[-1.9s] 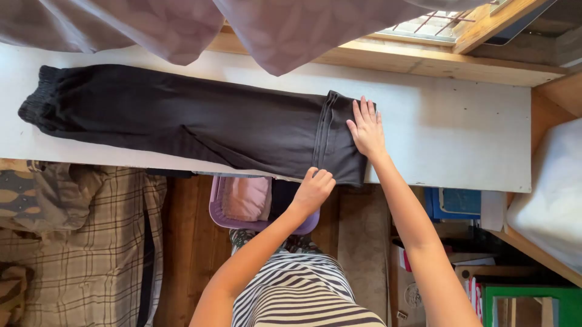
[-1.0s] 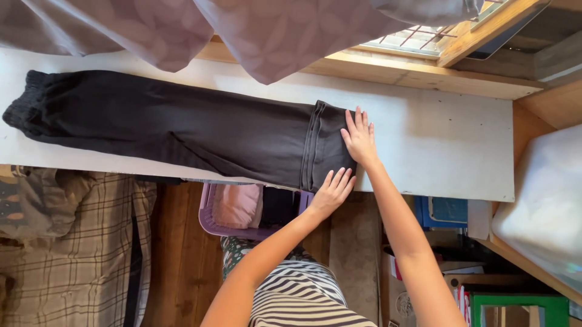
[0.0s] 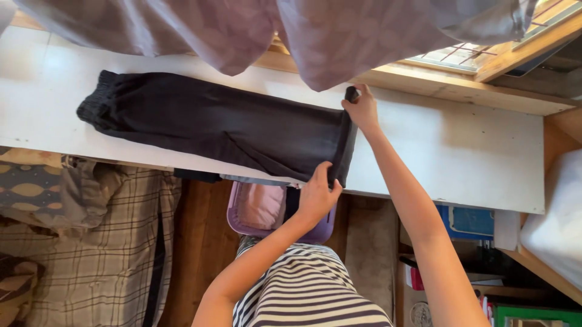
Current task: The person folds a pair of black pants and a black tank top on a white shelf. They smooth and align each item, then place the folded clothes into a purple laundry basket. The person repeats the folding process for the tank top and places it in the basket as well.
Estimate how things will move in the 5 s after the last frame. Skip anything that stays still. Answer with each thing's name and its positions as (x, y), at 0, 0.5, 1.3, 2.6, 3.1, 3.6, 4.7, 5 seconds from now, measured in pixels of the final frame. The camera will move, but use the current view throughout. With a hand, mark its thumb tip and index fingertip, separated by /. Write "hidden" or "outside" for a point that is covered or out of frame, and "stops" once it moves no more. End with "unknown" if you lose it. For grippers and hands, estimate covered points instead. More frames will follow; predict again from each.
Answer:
black pants: (221, 124) (218, 122) (214, 123) (223, 124) (241, 131) (263, 140) (233, 138) (232, 138)
left hand: (336, 182)/(329, 164) (298, 181)/(295, 160) (287, 180)/(291, 162) (221, 163)/(228, 148) (246, 169)/(253, 159) (288, 185)/(287, 162) (278, 149)/(273, 141) (265, 152)/(266, 134)
right hand: (343, 101)/(353, 86) (306, 109)/(312, 95) (295, 120)/(296, 103) (330, 161)/(350, 151) (350, 158)/(360, 150) (370, 159)/(375, 149) (291, 147)/(291, 133) (291, 156)/(301, 138)

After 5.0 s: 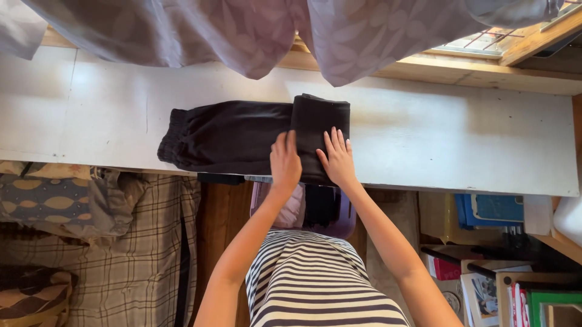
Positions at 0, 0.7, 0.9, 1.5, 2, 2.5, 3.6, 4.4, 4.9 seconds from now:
black pants: (257, 137) (257, 139) (257, 139) (256, 138) (257, 139) (258, 143) (255, 138) (261, 137) (227, 134)
left hand: (291, 149)/(292, 130) (323, 159)/(316, 137) (324, 159)/(316, 137) (323, 159)/(317, 137) (318, 155)/(317, 138) (354, 128)/(359, 113) (318, 112)/(309, 86) (257, 155)/(260, 147) (240, 121)/(246, 118)
right hand: (317, 151)/(324, 132) (325, 103)/(327, 102) (329, 99)/(329, 101) (372, 175)/(380, 179) (344, 155)/(341, 147) (316, 162)/(324, 147) (288, 182)/(284, 160) (334, 144)/(343, 134) (251, 130)/(255, 108)

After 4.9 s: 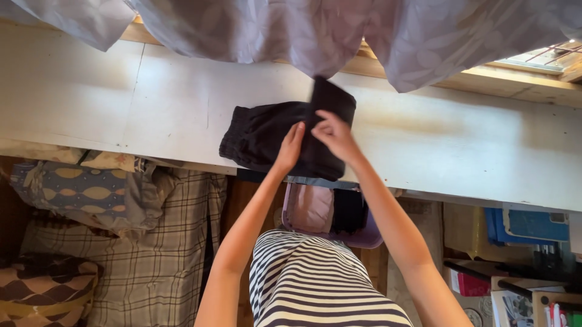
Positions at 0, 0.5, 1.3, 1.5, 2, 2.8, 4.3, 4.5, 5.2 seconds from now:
black pants: (287, 134) (289, 133) (291, 132) (291, 133) (291, 137) (291, 137) (309, 134) (313, 131) (303, 138)
left hand: (303, 122)/(305, 120) (305, 145)/(297, 120) (295, 155)/(283, 131) (293, 156)/(283, 133) (290, 163)/(295, 141) (293, 150)/(277, 130) (281, 135)/(276, 120) (295, 134)/(289, 123) (268, 129)/(262, 119)
right hand: (313, 132)/(317, 111) (295, 179)/(310, 140) (326, 172)/(321, 154) (317, 178)/(321, 156) (331, 179)/(316, 167) (309, 130)/(315, 107) (290, 161)/(292, 140) (297, 155)/(296, 141) (317, 137)/(325, 114)

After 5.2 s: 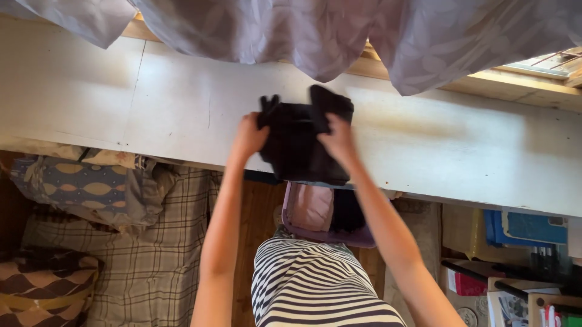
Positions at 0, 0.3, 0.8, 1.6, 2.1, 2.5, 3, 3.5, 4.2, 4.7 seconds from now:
black pants: (305, 138) (344, 141) (320, 138) (315, 133) (312, 137) (314, 140) (321, 135) stops
left hand: (270, 128)/(264, 118) (330, 141)/(322, 119) (289, 110)/(300, 116) (297, 120)/(293, 109) (313, 137)/(308, 122) (308, 150)/(295, 129) (281, 157)/(302, 148) (288, 172)/(282, 172) (283, 168)/(278, 169) (287, 170)/(282, 172)
right hand: (320, 137)/(327, 114) (388, 143)/(392, 121) (328, 137)/(333, 113) (304, 150)/(306, 129) (306, 153)/(311, 132) (314, 127)/(324, 102) (351, 123)/(360, 125) (358, 172)/(364, 168) (367, 164)/(369, 166) (364, 166)/(368, 170)

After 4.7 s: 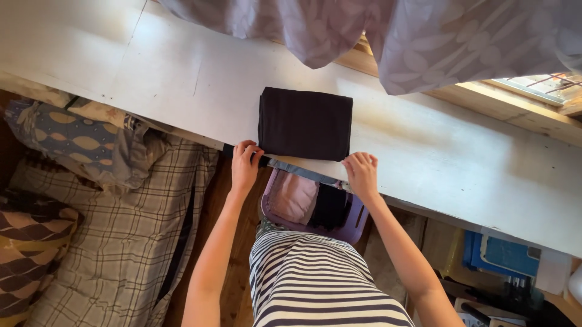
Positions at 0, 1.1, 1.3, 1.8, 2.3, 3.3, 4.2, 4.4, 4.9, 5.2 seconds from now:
black pants: (306, 124) (305, 128) (303, 133) (304, 135) (300, 136) (322, 109) (304, 136) (304, 138) stops
left hand: (264, 151)/(259, 152) (265, 143)/(258, 139) (259, 128)/(254, 130) (269, 105)/(263, 112) (300, 121)/(298, 103) (283, 113)/(290, 76) (304, 126)/(307, 114) (289, 125)/(284, 102) (276, 103)/(285, 100) (276, 102)/(284, 101)
right hand: (342, 160)/(345, 165) (337, 160)/(343, 157) (338, 157)/(348, 151) (349, 126)/(345, 142) (311, 128)/(319, 110) (349, 138)/(365, 114) (311, 129)/(317, 113) (320, 131)/(331, 116) (344, 117)/(354, 128) (351, 119)/(354, 126)

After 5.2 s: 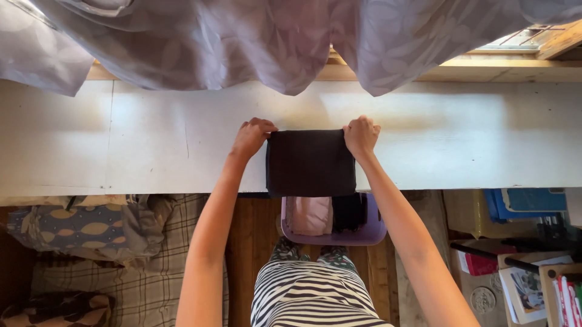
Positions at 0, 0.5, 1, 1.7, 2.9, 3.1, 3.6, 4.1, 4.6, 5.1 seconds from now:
black pants: (310, 163) (311, 161) (310, 160) (312, 162) (308, 165) (310, 164) (310, 162) (309, 163) (321, 177) (316, 167)
left hand: (269, 135)/(276, 131) (265, 134)/(270, 132) (276, 185)/(270, 191) (273, 142)/(266, 153) (289, 156)/(277, 137) (278, 170)/(263, 152) (285, 188)/(302, 180) (288, 187)/(297, 181) (282, 168)/(286, 157) (269, 127)/(265, 125)
right hand: (345, 128)/(350, 132) (353, 128)/(357, 133) (347, 189)/(355, 186) (348, 140)/(356, 144) (319, 161)/(325, 142) (330, 165)/(340, 144) (335, 192)/(324, 170) (334, 188)/(338, 167) (357, 172)/(360, 154) (351, 134)/(357, 126)

